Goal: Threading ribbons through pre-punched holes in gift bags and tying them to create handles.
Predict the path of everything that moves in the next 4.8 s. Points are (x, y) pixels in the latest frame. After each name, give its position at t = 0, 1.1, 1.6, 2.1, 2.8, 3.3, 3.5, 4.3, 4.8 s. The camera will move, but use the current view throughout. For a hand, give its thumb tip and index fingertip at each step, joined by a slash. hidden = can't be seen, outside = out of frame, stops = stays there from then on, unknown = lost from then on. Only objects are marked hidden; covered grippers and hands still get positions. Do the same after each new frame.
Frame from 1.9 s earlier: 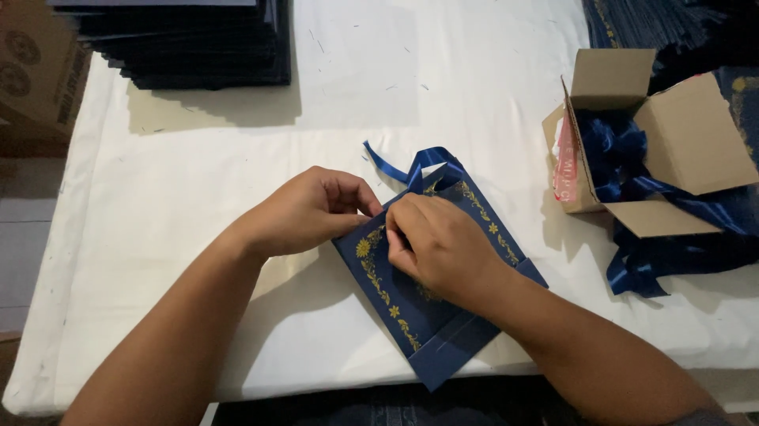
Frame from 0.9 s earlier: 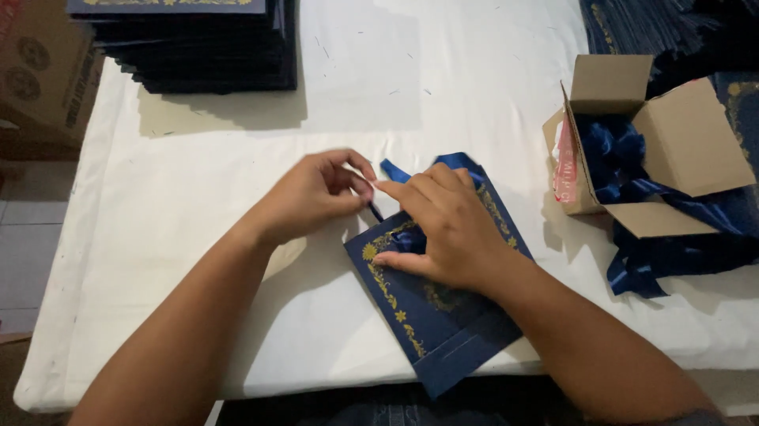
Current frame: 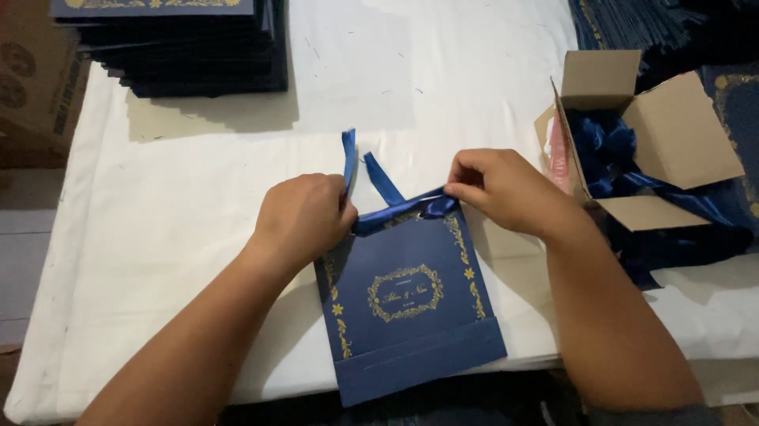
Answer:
blue satin ribbon: (397, 211) (388, 242) (390, 241) (389, 231) (393, 199) (401, 169) stops
left hand: (353, 197)/(335, 216) (356, 161)/(341, 161) (352, 190)/(341, 200) (363, 175)/(344, 188) (368, 126)/(358, 122) (372, 110)/(376, 106) (393, 125)/(395, 117) (391, 115)/(389, 109) (388, 112)/(388, 106)
right hand: (448, 192)/(454, 192) (409, 148)/(415, 150) (404, 196)/(412, 193) (400, 162)/(417, 164) (391, 137)/(399, 133) (393, 122)/(395, 130) (389, 116)/(393, 121) (391, 120)/(395, 130) (396, 121)/(394, 121)

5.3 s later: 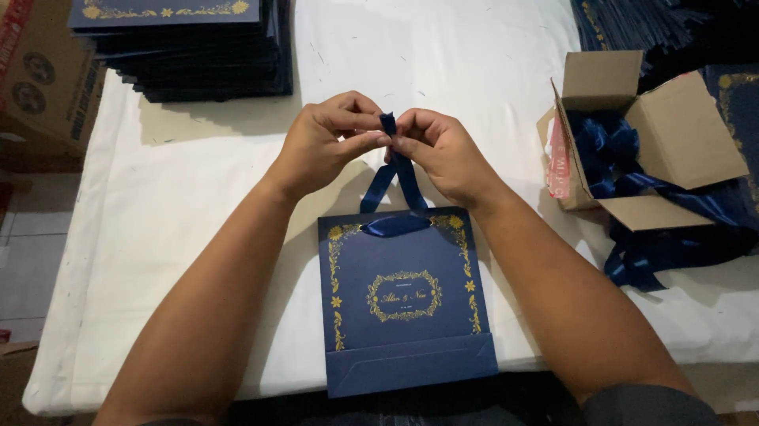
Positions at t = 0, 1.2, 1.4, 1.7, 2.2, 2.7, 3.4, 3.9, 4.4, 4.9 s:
navy gift bag with gold border: (406, 299) (406, 299) (406, 299) (384, 279) (385, 250) (403, 220) (381, 234) (368, 247) (375, 232) (374, 233)
blue satin ribbon: (397, 174) (387, 172) (385, 173) (381, 167) (381, 153) (388, 127) (383, 143) (373, 144) (383, 142) (382, 142)
left hand: (388, 137)/(395, 122) (364, 96)/(373, 94) (365, 96)/(374, 96) (355, 89)/(363, 89) (355, 81)/(350, 94) (371, 97)/(362, 72) (375, 137)/(367, 60) (370, 148)/(351, 45) (390, 131)/(361, 27) (380, 121)/(360, 32)
right hand: (384, 140)/(383, 139) (387, 145)/(384, 147) (380, 149)/(391, 150) (390, 152)/(392, 147) (405, 135)/(373, 141) (386, 101)/(400, 118) (367, 121)/(392, 147) (379, 152)/(377, 154) (402, 131)/(404, 151) (395, 130)/(392, 147)

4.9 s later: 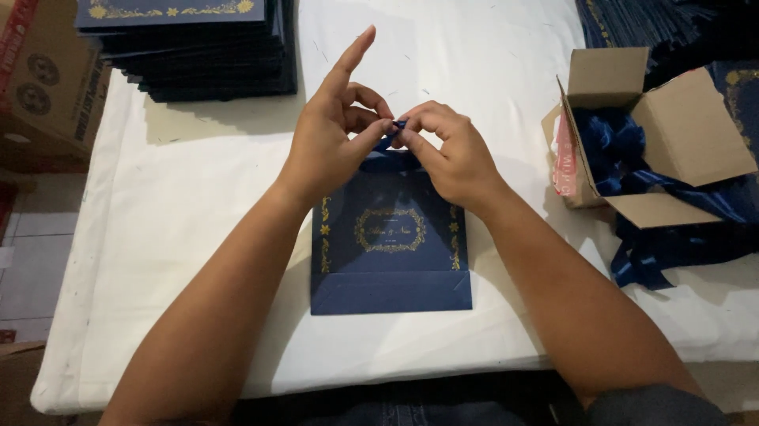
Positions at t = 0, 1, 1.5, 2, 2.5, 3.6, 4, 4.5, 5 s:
blue satin ribbon: (390, 142) (396, 149) (401, 151) (402, 140) (398, 141) (402, 154) (421, 139) stops
left hand: (388, 121)/(368, 32) (387, 127)/(387, 62) (389, 120)/(378, 49) (407, 124)/(409, 107) (392, 111)/(395, 109) (395, 117)/(400, 103) (415, 139)/(421, 134) (419, 141)/(425, 145) (413, 143)/(415, 138)
right hand: (403, 130)/(400, 147) (398, 136)/(402, 98) (406, 127)/(405, 128) (420, 121)/(417, 121) (409, 121)/(416, 119) (409, 127)/(403, 139) (409, 118)/(412, 122) (419, 109)/(427, 112) (406, 114)/(416, 113)

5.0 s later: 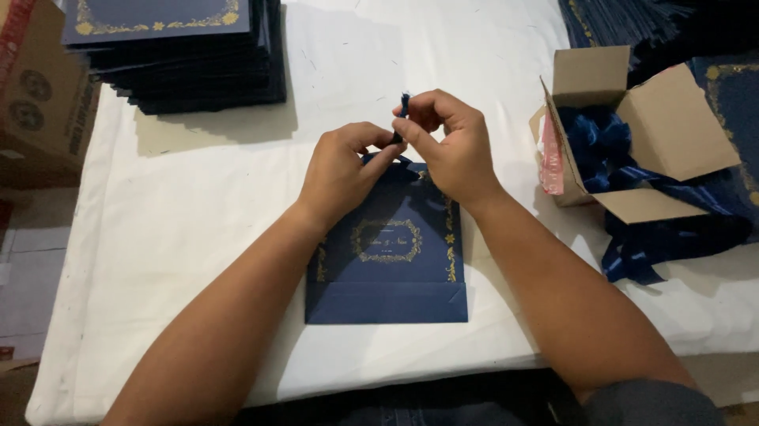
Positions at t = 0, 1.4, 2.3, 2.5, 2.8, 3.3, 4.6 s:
navy gift bag with gold border: (387, 243) (501, 289) (474, 221) (454, 238) (438, 197) (416, 222) outside
blue satin ribbon: (400, 140) (471, 304) (466, 213) (448, 227) (413, 177) (390, 161) outside
left hand: (399, 146)/(400, 141) (433, 355)/(422, 365) (419, 220)/(432, 178) (405, 216)/(410, 221) (355, 166)/(353, 155) (378, 222)/(346, 194) (304, 147)/(318, 150)
right hand: (389, 118)/(399, 117) (449, 375)/(530, 317) (589, 305)/(613, 250) (492, 271)/(541, 193) (504, 236)/(498, 215) (403, 401)/(410, 313) outside

